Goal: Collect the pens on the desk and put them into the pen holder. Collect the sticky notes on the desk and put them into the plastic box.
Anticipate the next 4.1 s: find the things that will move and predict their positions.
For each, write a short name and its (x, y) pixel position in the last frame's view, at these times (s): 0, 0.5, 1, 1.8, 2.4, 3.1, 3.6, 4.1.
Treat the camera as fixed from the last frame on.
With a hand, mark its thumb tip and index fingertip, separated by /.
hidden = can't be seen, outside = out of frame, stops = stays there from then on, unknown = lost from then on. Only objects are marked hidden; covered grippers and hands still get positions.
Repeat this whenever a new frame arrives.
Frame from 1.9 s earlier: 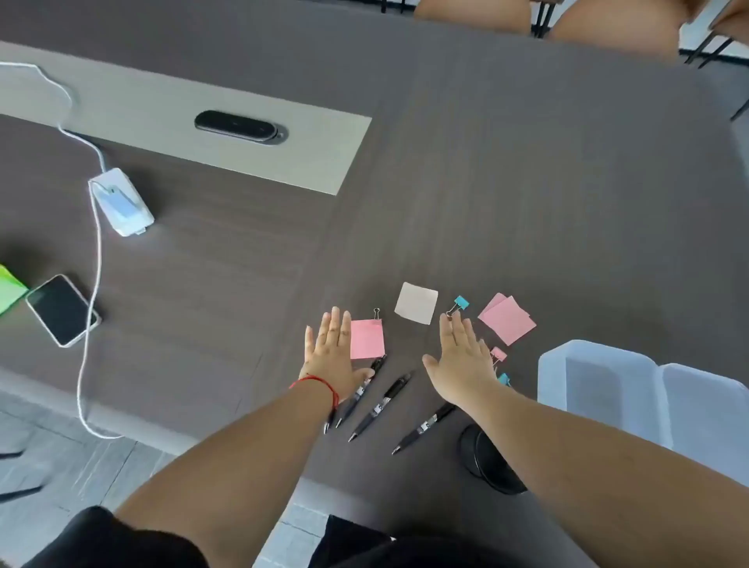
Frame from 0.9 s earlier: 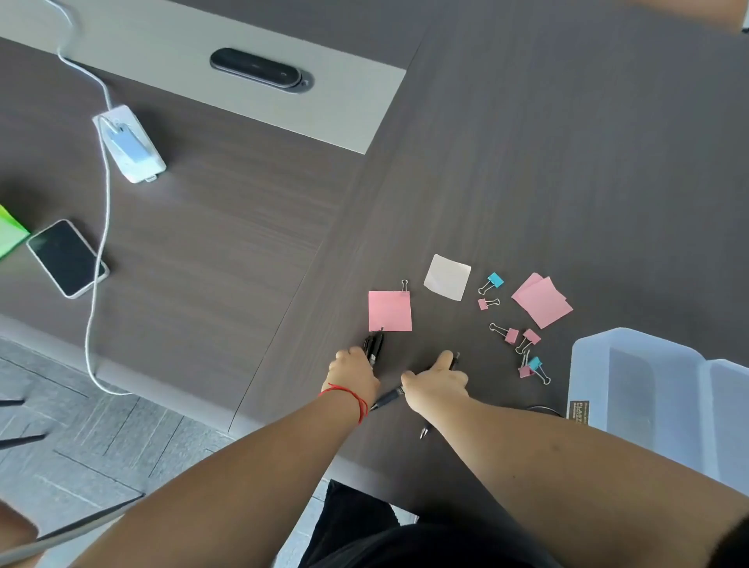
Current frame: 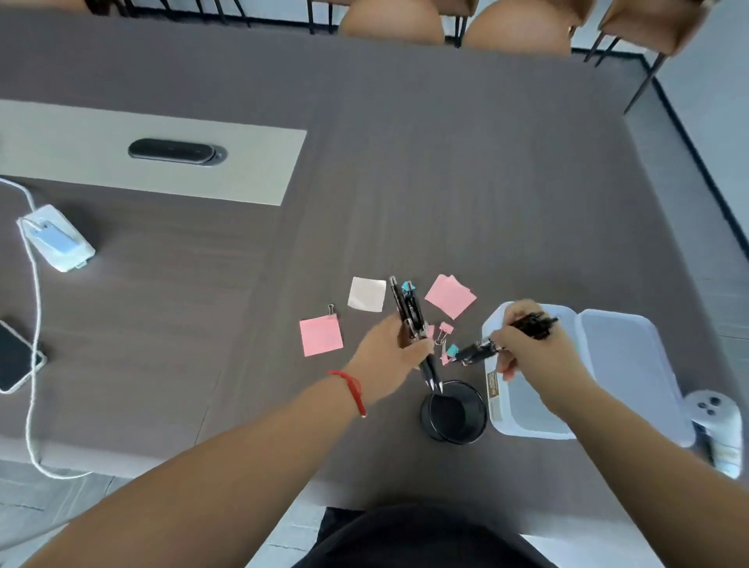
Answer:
bunch of black pens: (413, 328) (431, 401) (446, 396) stops
bunch of black pens: (506, 338) (488, 413) (471, 408) stops
pink sticky note: (321, 335) (321, 335) (321, 335) (322, 333) (324, 325) (370, 286) (367, 285) (372, 267)
stack of pink sticky notes: (449, 296) (449, 296) (449, 296) (447, 295) (451, 292) (404, 274) (388, 283) (389, 271)
left hand: (428, 342)/(422, 336) (433, 421)/(437, 410) (462, 416)/(437, 364) (330, 340)/(296, 344) (318, 333)/(320, 333) (357, 291)/(344, 277) (357, 285)/(357, 288) (369, 243)/(388, 254)
right hand: (501, 339)/(506, 333) (472, 409)/(483, 413) (486, 403)/(508, 387) (455, 303)/(456, 304) (447, 308)/(457, 301) (408, 282)/(408, 280) (392, 285)/(390, 288) (396, 276)/(398, 279)

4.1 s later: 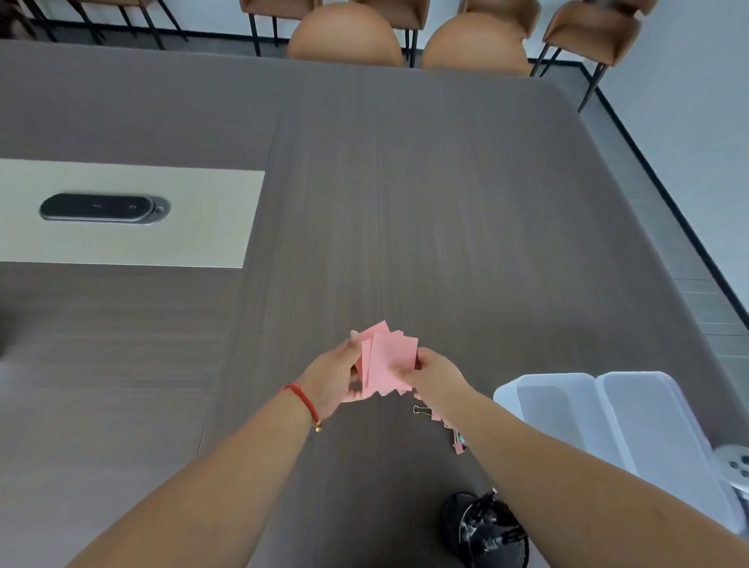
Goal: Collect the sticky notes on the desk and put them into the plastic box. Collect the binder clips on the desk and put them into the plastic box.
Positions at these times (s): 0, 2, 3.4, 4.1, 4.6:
stack of pink sticky notes: (389, 361) (529, 411) (537, 414) stops
left hand: (362, 331)/(385, 340) (489, 403)/(488, 396) (374, 391)/(382, 388) (406, 387)/(401, 376) (564, 406)/(566, 411)
right hand: (398, 366)/(399, 365) (535, 416)/(539, 405) (473, 456)/(460, 431) (537, 432)/(530, 413) (592, 464)/(589, 435)

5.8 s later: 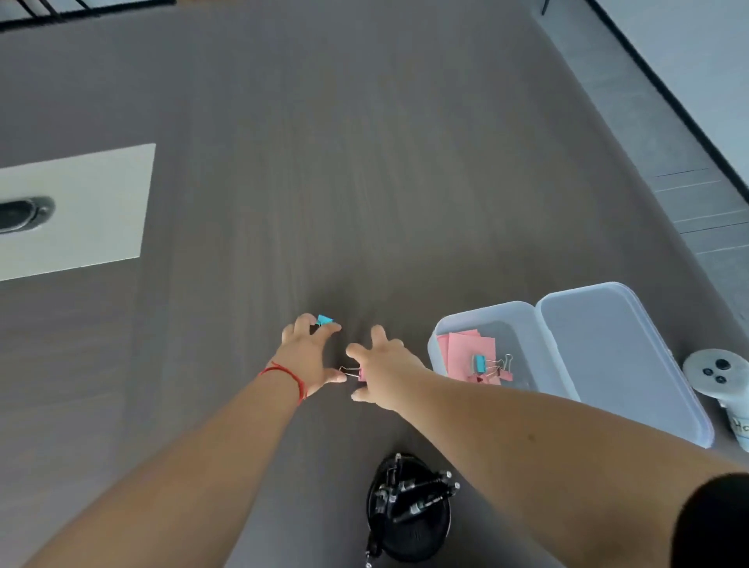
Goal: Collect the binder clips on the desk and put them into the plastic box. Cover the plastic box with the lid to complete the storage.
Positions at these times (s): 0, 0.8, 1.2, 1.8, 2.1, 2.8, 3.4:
blue binder clip: (324, 321) (334, 322) (403, 354) (495, 397) (494, 400) (494, 400) hidden
pair of pink binder clips: (359, 375) (425, 330) (466, 376) (515, 431) (515, 431) (515, 431) hidden
translucent plastic box lid: (624, 360) (624, 360) (624, 360) (624, 360) (612, 371) (632, 365) (521, 392)
left hand: (344, 374)/(338, 325) (337, 329)/(359, 329) (505, 378)/(501, 368) (484, 387)/(495, 381) (455, 355)/(459, 357) (462, 404)/(449, 364) (404, 392)/(375, 353)
right hand: (358, 391)/(354, 351) (419, 323)/(415, 329) (508, 414)/(502, 382) (537, 411)/(533, 372) (669, 393)/(696, 363) (679, 404)/(673, 356) (490, 457)/(478, 408)

